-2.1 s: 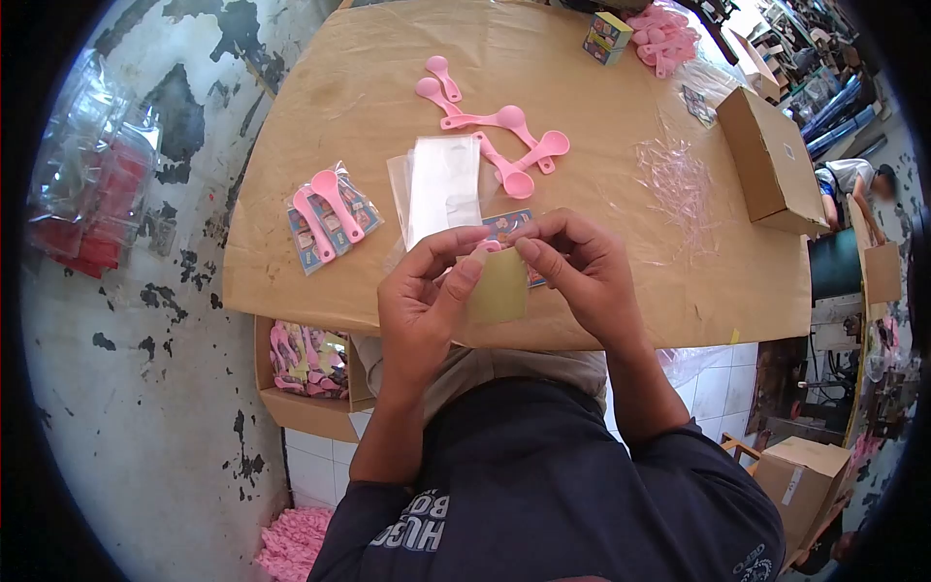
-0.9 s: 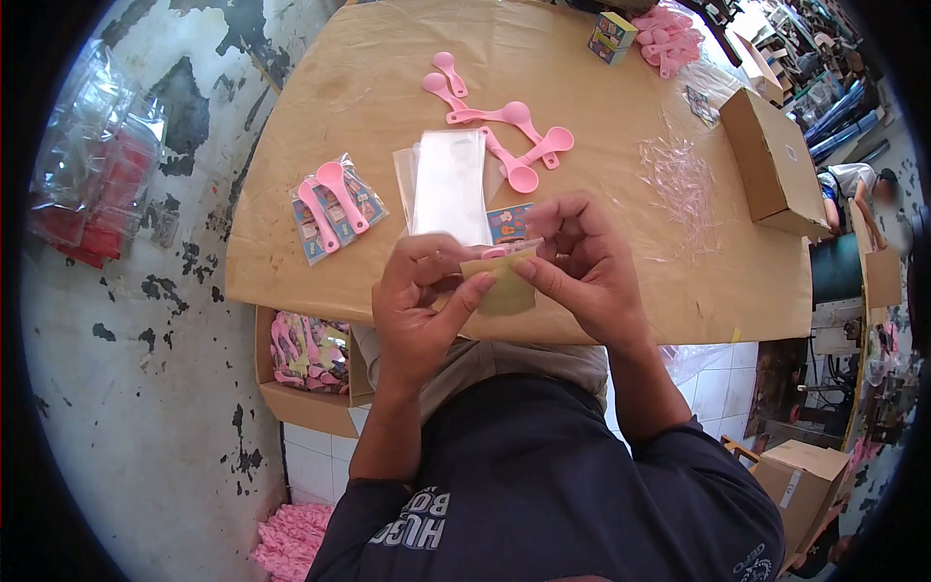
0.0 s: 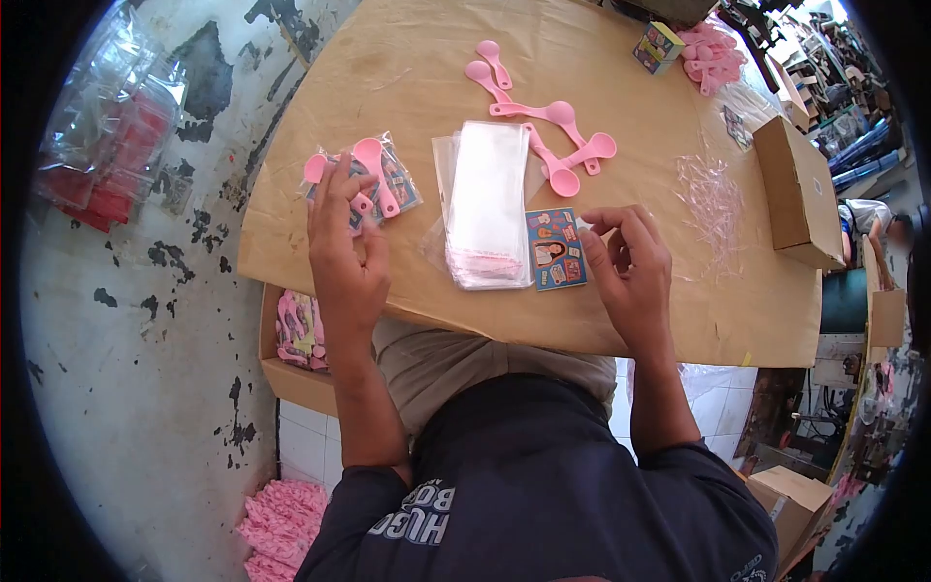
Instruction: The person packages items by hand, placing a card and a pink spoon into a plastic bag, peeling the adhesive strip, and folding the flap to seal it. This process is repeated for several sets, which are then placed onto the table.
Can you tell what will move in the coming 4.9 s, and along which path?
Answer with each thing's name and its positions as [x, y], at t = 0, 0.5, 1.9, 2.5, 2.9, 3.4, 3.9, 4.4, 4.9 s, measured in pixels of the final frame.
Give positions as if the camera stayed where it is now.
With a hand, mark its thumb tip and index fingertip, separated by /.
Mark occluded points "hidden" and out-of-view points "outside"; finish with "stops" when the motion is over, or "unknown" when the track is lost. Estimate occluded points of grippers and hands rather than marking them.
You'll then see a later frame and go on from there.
bagged pink spoon and card: [380, 178] [368, 170] stops
blue printed card: [554, 247] [560, 243] [578, 231] [592, 198] [520, 230] [503, 243] [508, 240] [491, 221] [476, 253]
clear plastic bag: [487, 204] [487, 204] [468, 192] [359, 171] [367, 188] [434, 225] [454, 240] [480, 219] [486, 274]
left hand: [368, 211]/[371, 175] [363, 212]/[369, 186] [447, 198]/[440, 204] [415, 197]/[413, 179] [396, 203]/[396, 197] [434, 205]/[434, 193] [453, 217]/[453, 197] [506, 235]/[501, 202] [446, 203]/[415, 130]
right hand: [584, 237]/[591, 215] [548, 259]/[588, 224] [594, 227]/[596, 227] [609, 211]/[609, 205] [548, 237]/[548, 226] [531, 246]/[528, 238] [546, 245]/[549, 230] [539, 238]/[546, 224] [512, 261]/[520, 261]

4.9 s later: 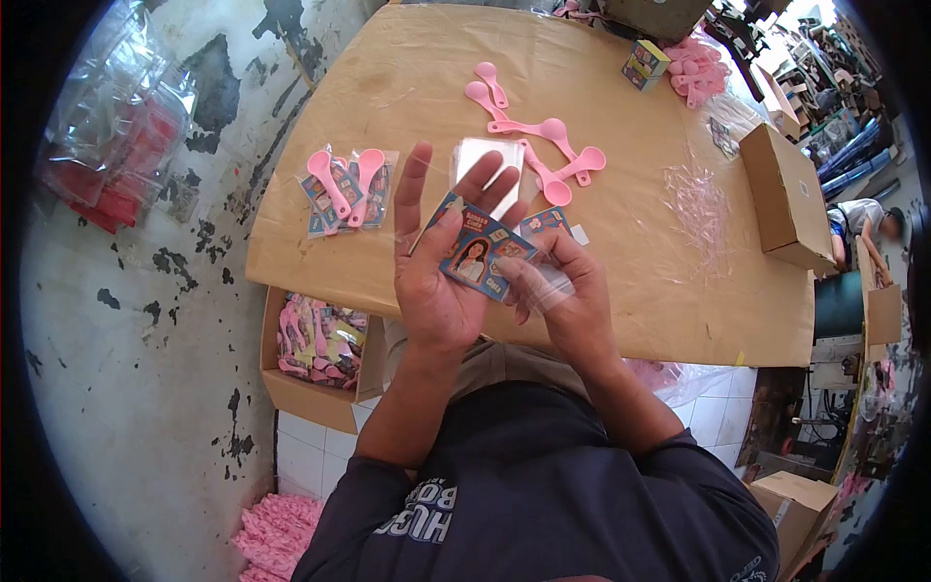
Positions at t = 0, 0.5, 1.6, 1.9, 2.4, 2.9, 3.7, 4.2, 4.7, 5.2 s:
blue printed card: [477, 249] [460, 240] [368, 254] [380, 246] [371, 233] [425, 238] [437, 240] [558, 270] [504, 272] [521, 293]
clear plastic bag: [487, 255] [479, 253] [383, 264] [396, 255] [388, 242] [443, 250] [455, 260] [585, 276] [506, 254] [523, 273]
pink plastic spoon: [492, 81] [492, 81] [487, 79] [508, 80] [519, 287] [453, 259] [427, 225] [544, 260] [498, 312] [509, 330]
left hand: [451, 204]/[422, 141] [470, 207]/[470, 156] [348, 224]/[362, 196] [360, 216]/[377, 187] [325, 212]/[350, 169] [381, 205]/[416, 173] [410, 198]/[448, 166] [454, 203]/[500, 178] [503, 245]/[503, 207] [529, 266]/[525, 205]
right hand: [509, 259]/[516, 261] [509, 257]/[540, 240] [497, 89]/[512, 85] [534, 97]/[532, 85] [561, 299]/[555, 289] [513, 293]/[510, 259] [537, 269]/[539, 236] [555, 275]/[557, 236] [539, 240]/[568, 186] [555, 216]/[557, 191]

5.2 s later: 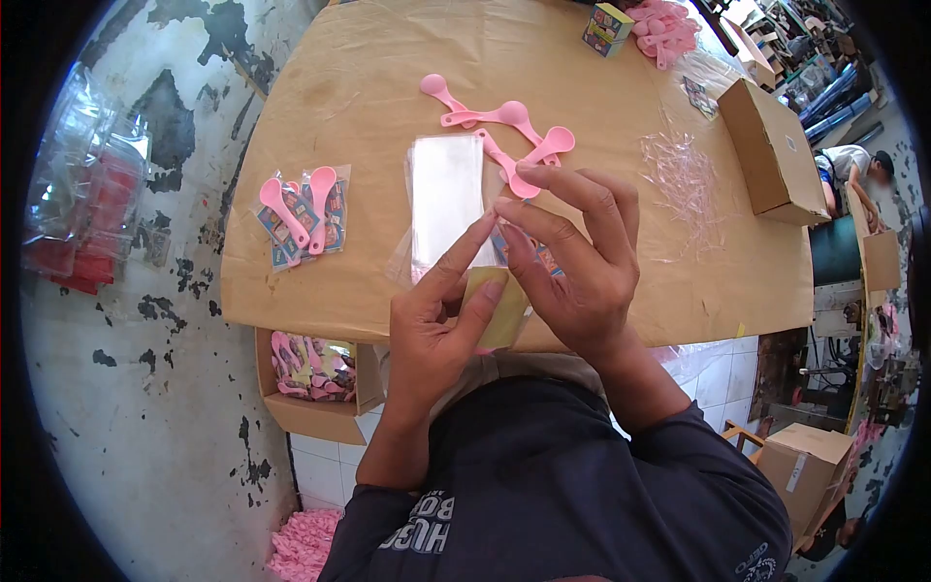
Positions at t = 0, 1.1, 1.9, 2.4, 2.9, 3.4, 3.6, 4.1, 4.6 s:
blue printed card: [493, 307] [469, 289] [503, 302] [485, 272] [338, 215] stops
clear plastic bag: [492, 288] [466, 279] [503, 302] [485, 272] [337, 211] stops
pink plastic spoon: [484, 351] [471, 293] [509, 351] [409, 268] [333, 201] stops
blue printed card: [527, 250] [527, 250] [527, 250] [527, 250] [520, 247] [541, 227] [551, 220] [561, 213] [565, 214]
clear plastic bag: hidden hidden hidden hidden [449, 218] [451, 212] [448, 208] [443, 214] [408, 193]
left hand: [496, 281]/[483, 212] [450, 265]/[454, 235] [451, 275]/[459, 265] [456, 290]/[453, 256] [308, 242]/[306, 214] [430, 217]/[410, 221] [417, 213]/[407, 217] [401, 209]/[402, 196] [416, 219]/[428, 211]
right hand: [517, 222]/[514, 197] [501, 256]/[494, 238] [546, 256]/[538, 263] [501, 266]/[509, 215] [528, 242]/[552, 221] [543, 233]/[565, 230] [549, 224]/[569, 229] [561, 209]/[577, 225] [567, 205]/[574, 218]

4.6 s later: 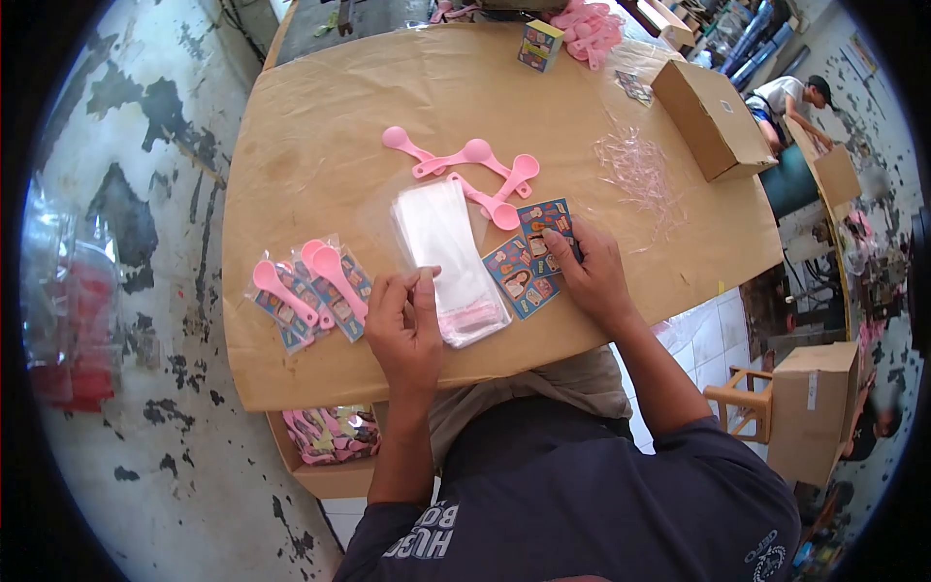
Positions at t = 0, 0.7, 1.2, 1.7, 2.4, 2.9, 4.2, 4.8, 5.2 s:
blue printed card: [550, 236] [550, 230] [552, 227] [537, 264] [515, 297] [498, 278] [434, 320] [370, 347] [372, 359]
clear plastic bag: [412, 253] [384, 241] [380, 283] [432, 283] [477, 293] [505, 284] [454, 330] [396, 364] [406, 379]
pink plastic spoon: [455, 157] [455, 157] [455, 157] [455, 157] [455, 157] [455, 157] [455, 157] [455, 157] [428, 174]
left hand: [425, 275]/[432, 265] [405, 277]/[395, 271] [389, 279]/[378, 277] [421, 275]/[414, 258] [475, 283]/[465, 259] [531, 281]/[525, 253] [441, 300]/[430, 251] [341, 327]/[345, 291] [357, 342]/[361, 302]
right hand: [550, 229]/[557, 237] [556, 226]/[560, 234] [557, 236]/[561, 234] [567, 268]/[558, 271] [538, 300]/[528, 296] [548, 283]/[547, 269] [504, 324]/[519, 299] [555, 155]/[554, 138] [431, 176]/[419, 175]

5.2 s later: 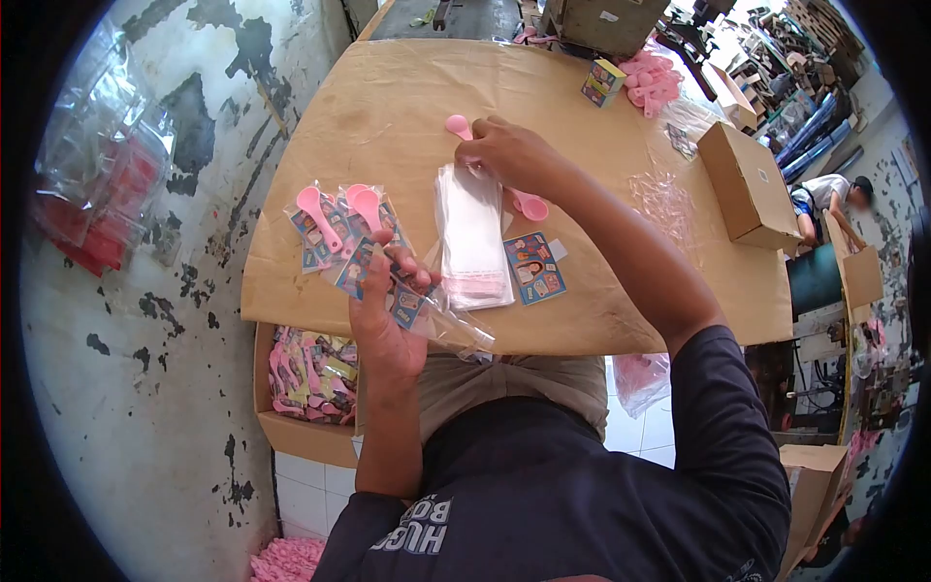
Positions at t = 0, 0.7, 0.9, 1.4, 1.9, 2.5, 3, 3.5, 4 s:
blue printed card: [380, 284] [399, 272] [383, 262] [399, 248] [493, 262] [507, 269] [508, 290] [544, 322] [574, 295]
clear plastic bag: [404, 301] [420, 288] [402, 270] [421, 253] [504, 274] [516, 285] [522, 321] [550, 362] [575, 291]
pink plastic spoon: [477, 163] [627, 116] [614, 147] [507, 276] [480, 257] [490, 268] [485, 283] [518, 316] [559, 260]
left hand: [374, 254]/[389, 227] [391, 244]/[404, 220] [370, 235]/[375, 208] [363, 234]/[373, 191] [467, 230]/[496, 202] [494, 236]/[514, 215] [489, 245]/[530, 229] [521, 278]/[553, 259] [514, 270]/[513, 233]
right hand: [479, 160]/[469, 158] [650, 96]/[651, 89] [654, 135]/[654, 133] [564, 271]/[569, 269] [539, 294]/[556, 275] [541, 308]/[570, 266] [580, 313]/[578, 288] [569, 330]/[560, 331] [578, 292]/[585, 250]

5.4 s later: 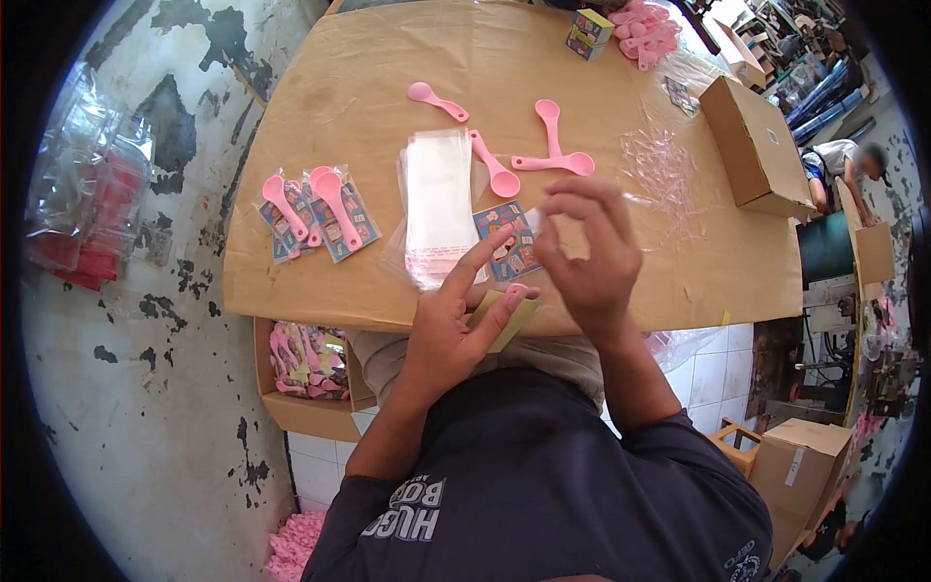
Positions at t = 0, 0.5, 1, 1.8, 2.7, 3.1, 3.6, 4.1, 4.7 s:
blue printed card: [503, 320] [492, 301] [506, 293] [518, 314] [482, 278] [351, 190] stops
clear plastic bag: [503, 298] [493, 286] [506, 286] [518, 309] [479, 277] [349, 187] stops
pink plastic spoon: [515, 294] [488, 269] [506, 265] [510, 276] [475, 284] [346, 182] stops
blue printed card: [506, 240] [506, 240] [506, 240] [506, 240] [506, 240] [506, 240] [507, 239] [520, 219] [554, 203]
left hand: [514, 295]/[503, 233] [492, 267]/[497, 255] [504, 269]/[504, 250] [475, 284]/[487, 274] [472, 295]/[469, 264] [343, 229]/[343, 203] [431, 217]/[402, 214] [407, 212]/[396, 221] [412, 199]/[413, 188]
right hand: [545, 218]/[549, 202] [676, 184]/[682, 156] [534, 265]/[528, 254] [555, 271]/[539, 272] [536, 286]/[551, 248] [547, 256]/[562, 238] [510, 248]/[546, 228] [530, 229]/[553, 236] [562, 214]/[567, 215]

